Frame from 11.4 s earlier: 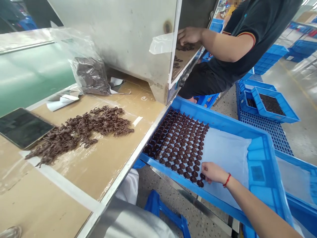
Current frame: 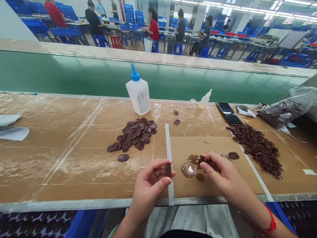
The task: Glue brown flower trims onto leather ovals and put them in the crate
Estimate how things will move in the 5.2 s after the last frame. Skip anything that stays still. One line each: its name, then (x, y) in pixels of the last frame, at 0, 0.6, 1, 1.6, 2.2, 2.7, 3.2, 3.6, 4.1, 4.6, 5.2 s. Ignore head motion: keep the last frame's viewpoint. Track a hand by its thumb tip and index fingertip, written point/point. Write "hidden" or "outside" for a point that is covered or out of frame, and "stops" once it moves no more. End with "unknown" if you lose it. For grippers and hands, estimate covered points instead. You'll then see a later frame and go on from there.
brown leather oval: (168, 171) (167, 172) (166, 175) (166, 174) (166, 174) (166, 173) (166, 173) (166, 172) (165, 173) (165, 173) (191, 202)
brown flower trim: (202, 161) (198, 166) (198, 165) (199, 166) (200, 165) (199, 163) (197, 162) (196, 163) (197, 164) (198, 163) (211, 189)
left hand: (171, 175)/(168, 163) (172, 182)/(168, 166) (173, 185)/(169, 167) (173, 185)/(169, 168) (174, 186)/(168, 168) (174, 185)/(169, 167) (173, 185)/(168, 167) (172, 183)/(168, 167) (173, 184)/(169, 168) (173, 184)/(168, 167) (203, 231)/(189, 192)
right hand: (200, 163)/(202, 170) (197, 170)/(201, 175) (197, 172)/(202, 174) (198, 172)/(203, 175) (198, 170)/(204, 174) (198, 165)/(204, 170) (195, 164)/(203, 171) (196, 166)/(204, 175) (196, 166)/(203, 174) (196, 167)/(203, 173) (209, 193)/(202, 194)

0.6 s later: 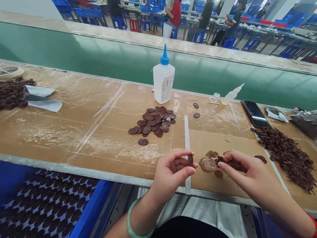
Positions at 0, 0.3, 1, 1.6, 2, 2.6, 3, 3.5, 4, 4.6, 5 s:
brown leather oval: (191, 160) (190, 162) (190, 162) (190, 162) (190, 161) (190, 160) (189, 160) (189, 161) (189, 161) (225, 193) (249, 209)
brown flower trim: (219, 160) (219, 160) (219, 161) (220, 160) (220, 158) (220, 156) (218, 157) (218, 158) (219, 157) (244, 184) (256, 201)
left hand: (197, 170)/(192, 155) (199, 173)/(193, 156) (198, 173)/(193, 157) (200, 175)/(193, 157) (199, 173)/(193, 156) (199, 173)/(192, 156) (197, 171)/(192, 156) (199, 172)/(192, 156) (198, 173)/(192, 156) (238, 222)/(223, 182) outside/(245, 196)
right hand: (219, 164)/(222, 170) (218, 166)/(222, 169) (218, 166)/(222, 170) (218, 164)/(223, 169) (220, 160)/(224, 166) (219, 158)/(224, 167) (219, 160)/(225, 170) (218, 160)/(223, 169) (218, 160)/(223, 168) (242, 188)/(233, 187) (257, 207)/(246, 209)

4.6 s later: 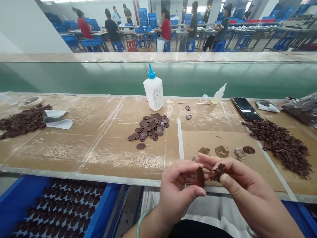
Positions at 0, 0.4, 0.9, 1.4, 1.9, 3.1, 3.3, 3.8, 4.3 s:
brown leather oval: (200, 178) (218, 188) (220, 187) (221, 187) (222, 187) (221, 186) (221, 186) (222, 185) (224, 184)
brown flower trim: (219, 171) (228, 183) (226, 185) (224, 184) (225, 185) (228, 186) (228, 185) stops
left hand: (210, 200)/(198, 169) (229, 212)/(215, 178) (231, 211)/(217, 179) (235, 212)/(218, 180) (235, 210)/(218, 180) (236, 209)/(219, 182) (238, 212)/(218, 183) (237, 207)/(219, 183) (234, 204)/(219, 181)
right hand: (218, 174)/(211, 174) (227, 187)/(220, 191) (227, 189)/(217, 190) (227, 189)/(219, 192) (227, 193)/(219, 191) (229, 191)/(226, 192) (229, 190)/(225, 191) (230, 190)/(226, 190) (232, 188)/(229, 190)

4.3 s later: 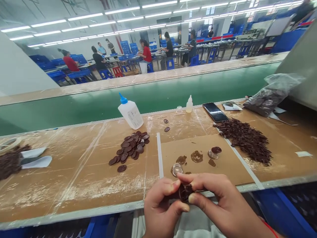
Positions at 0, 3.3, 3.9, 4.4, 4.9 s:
brown leather oval: (183, 193) hidden hidden (192, 214) (193, 200)
brown flower trim: (188, 192) hidden hidden (201, 212) (200, 196)

